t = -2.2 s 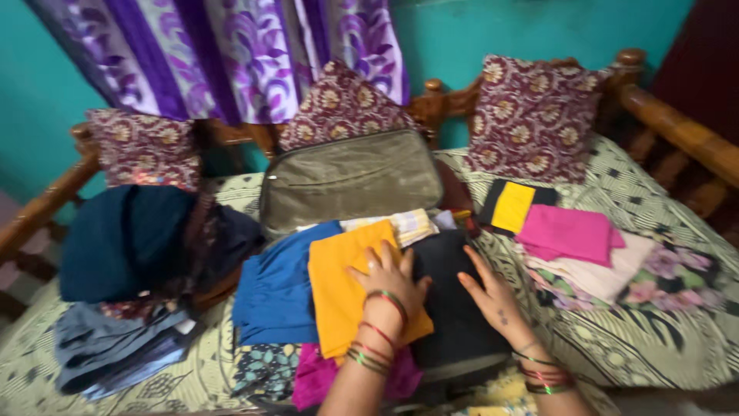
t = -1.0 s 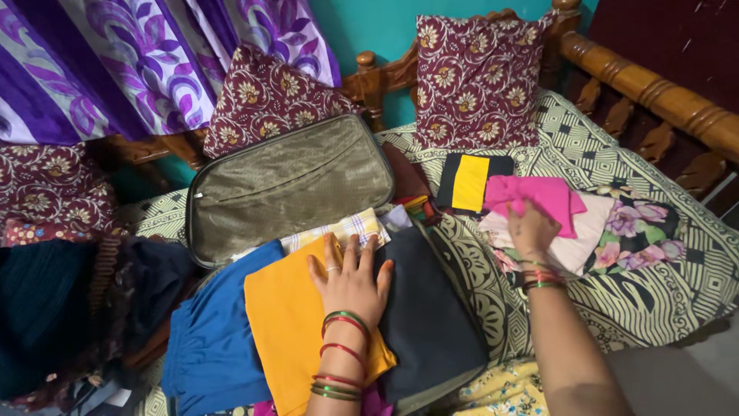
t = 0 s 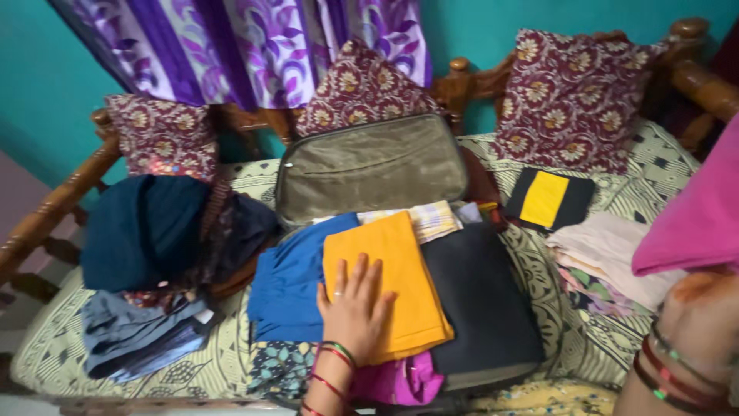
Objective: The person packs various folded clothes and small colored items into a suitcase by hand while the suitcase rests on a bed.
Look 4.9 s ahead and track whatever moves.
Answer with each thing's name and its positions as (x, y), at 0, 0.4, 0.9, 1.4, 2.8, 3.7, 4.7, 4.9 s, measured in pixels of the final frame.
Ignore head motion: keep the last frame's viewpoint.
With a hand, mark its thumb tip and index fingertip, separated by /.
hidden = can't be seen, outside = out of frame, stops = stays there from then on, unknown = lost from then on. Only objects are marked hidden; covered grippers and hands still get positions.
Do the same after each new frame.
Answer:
bright pink folded garment: (704, 214) (428, 231) (406, 268) (430, 265) stops
left hand: (389, 296)/(375, 263) (388, 300)/(373, 267) (389, 301)/(374, 272) (386, 290)/(363, 263) (434, 237)/(421, 213) (440, 246)/(431, 218) stops
right hand: outside/(738, 228) (435, 289)/(424, 264) (404, 253)/(405, 193) (381, 263)/(388, 224) (453, 238)/(454, 219) (475, 214)/(485, 190) (558, 181)/(574, 182) (579, 180)/(586, 163)

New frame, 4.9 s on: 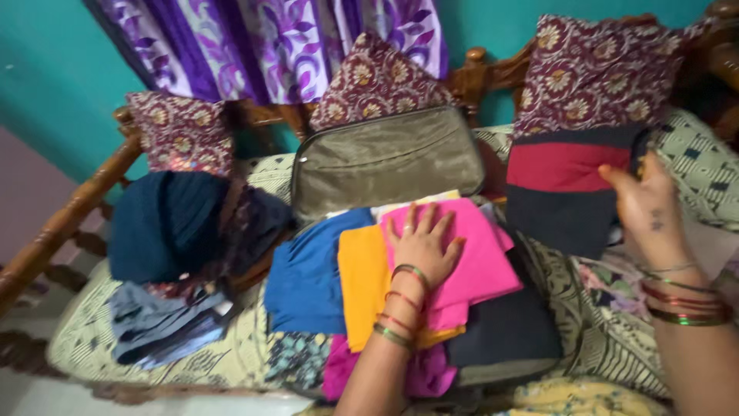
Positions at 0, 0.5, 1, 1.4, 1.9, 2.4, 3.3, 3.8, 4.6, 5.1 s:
black garment with yellow stripe: (568, 188) (403, 117) (345, 266) (342, 267) (335, 272) stops
left hand: (462, 241)/(449, 214) (310, 275)/(327, 259) (312, 282)/(316, 268) (303, 274)/(274, 251) (408, 237)/(400, 219) (409, 239)/(398, 218) (405, 239)/(393, 218) (404, 236)/(389, 215) stops
right hand: (610, 174)/(617, 157) (443, 158)/(427, 107) (326, 342)/(314, 300) (362, 241)/(366, 203) (406, 234)/(415, 209) (408, 234)/(417, 210) (411, 231)/(417, 207) (411, 232)/(419, 207) (411, 232)/(419, 207) (418, 222)/(433, 182)

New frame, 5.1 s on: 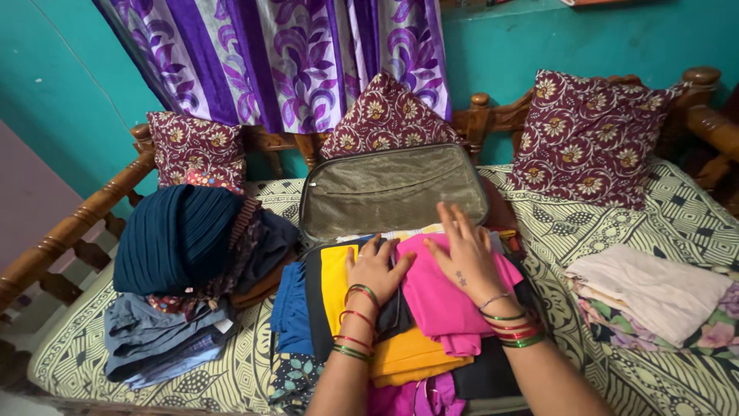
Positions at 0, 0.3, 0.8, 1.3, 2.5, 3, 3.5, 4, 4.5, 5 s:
pale pink folded cloth: (647, 291) (647, 291) (647, 291) (647, 291) (647, 291) (649, 281) (657, 278) (648, 286) (714, 257) (547, 228)
left hand: (413, 258)/(396, 240) (414, 258)/(394, 236) (412, 252)/(366, 216) (410, 256)/(396, 232) (474, 262)/(462, 225) (493, 286)/(476, 248) (493, 288)/(475, 249) (493, 289)/(476, 249) (496, 291)/(478, 252) (418, 260)/(422, 235)
right hand: (429, 244)/(445, 206) (445, 234)/(473, 201) (438, 243)/(429, 211) (438, 241)/(454, 219) (572, 286)/(581, 258) (617, 310)/(631, 287) (627, 299)/(641, 288) (604, 303)/(628, 279) (709, 275)/(719, 272) (574, 294)/(603, 264)

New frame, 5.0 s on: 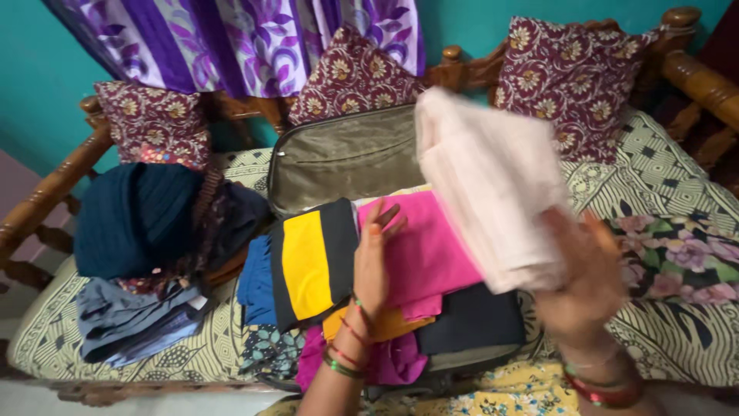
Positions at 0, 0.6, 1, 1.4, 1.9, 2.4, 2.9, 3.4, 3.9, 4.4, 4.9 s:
pale pink folded cloth: (494, 191) (348, 242) (327, 266) (265, 290) (262, 321) (294, 312) stops
left hand: (375, 229)/(382, 203) (335, 247)/(291, 194) (314, 273)/(286, 237) (262, 278)/(246, 242) (301, 279)/(288, 252) (318, 282)/(309, 253) (304, 298)/(270, 283) (282, 305)/(272, 289) (288, 300)/(269, 285) (321, 288)/(308, 261) (323, 288)/(305, 260)
right hand: (522, 256)/(550, 224) (411, 298)/(380, 267) (377, 315)/(347, 287) (321, 340)/(292, 319) (302, 285)/(296, 253) (312, 277)/(313, 247) (313, 278)/(312, 246) (312, 280)/(312, 247) (311, 279)/(310, 246) (314, 275)/(310, 248) (380, 239)/(389, 203)

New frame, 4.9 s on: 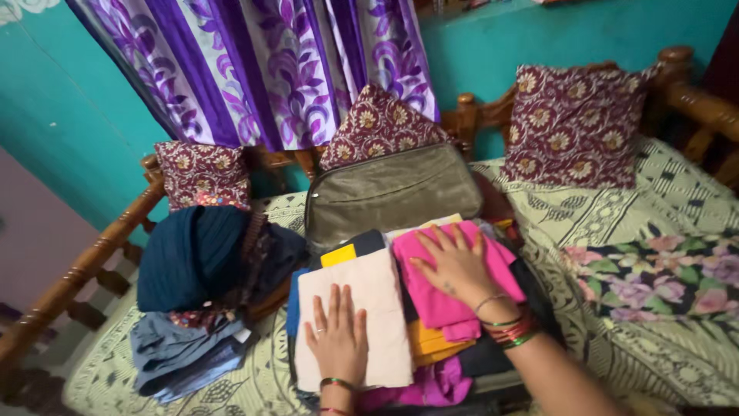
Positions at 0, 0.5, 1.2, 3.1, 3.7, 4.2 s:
black floral folded garment: (661, 277) (661, 277) (661, 277) (459, 219) (406, 283) (424, 283)
left hand: (361, 311)/(344, 285) (416, 263)/(404, 238) (418, 274)/(401, 245) (346, 270)/(380, 259) (325, 295)/(321, 268) (399, 250)/(386, 223)
right hand: (413, 263)/(419, 230) (414, 263)/(418, 230) (459, 273)/(467, 237) (439, 238)/(444, 209) (432, 263)/(441, 234) (439, 250)/(442, 218)

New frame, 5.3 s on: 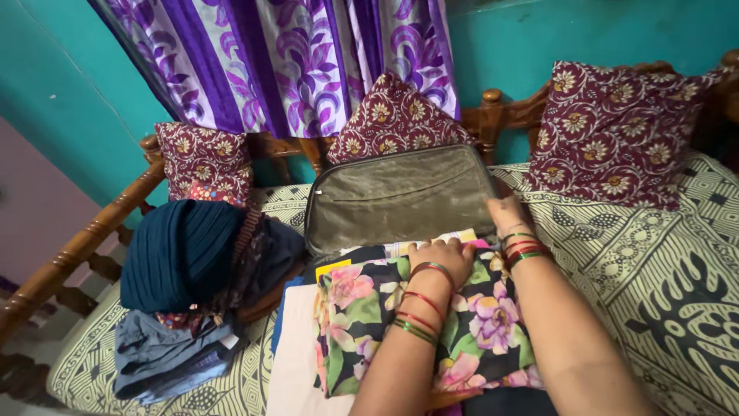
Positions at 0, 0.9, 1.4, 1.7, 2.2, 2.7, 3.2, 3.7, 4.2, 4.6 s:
suitcase with olive-lined lid: (402, 199) (400, 158) (427, 192) (437, 185) (441, 173) (423, 174) (415, 184) (429, 175) (401, 187) (404, 181)
stack of maroon and multicolored cloths: (503, 191) (503, 191) (503, 191) (548, 223) (561, 207) (623, 220) (681, 267) (665, 286) (631, 300) (626, 295)
left hand: (472, 245)/(455, 243) (464, 238)/(446, 217) (394, 185)/(384, 144) (385, 187)/(387, 165) (390, 190)/(383, 163) (384, 187)/(376, 157) (383, 192)/(369, 168) (399, 183)/(371, 171) (417, 212)/(397, 185) (432, 220)/(419, 186)
right hand: (485, 198)/(488, 193) (503, 218)/(506, 200) (512, 243)/(510, 218) (531, 248)/(526, 225) (501, 232)/(494, 220) (614, 291)/(594, 257) (618, 316)/(610, 268) (601, 284)/(610, 264) (581, 285)/(611, 267) (592, 288)/(607, 280)

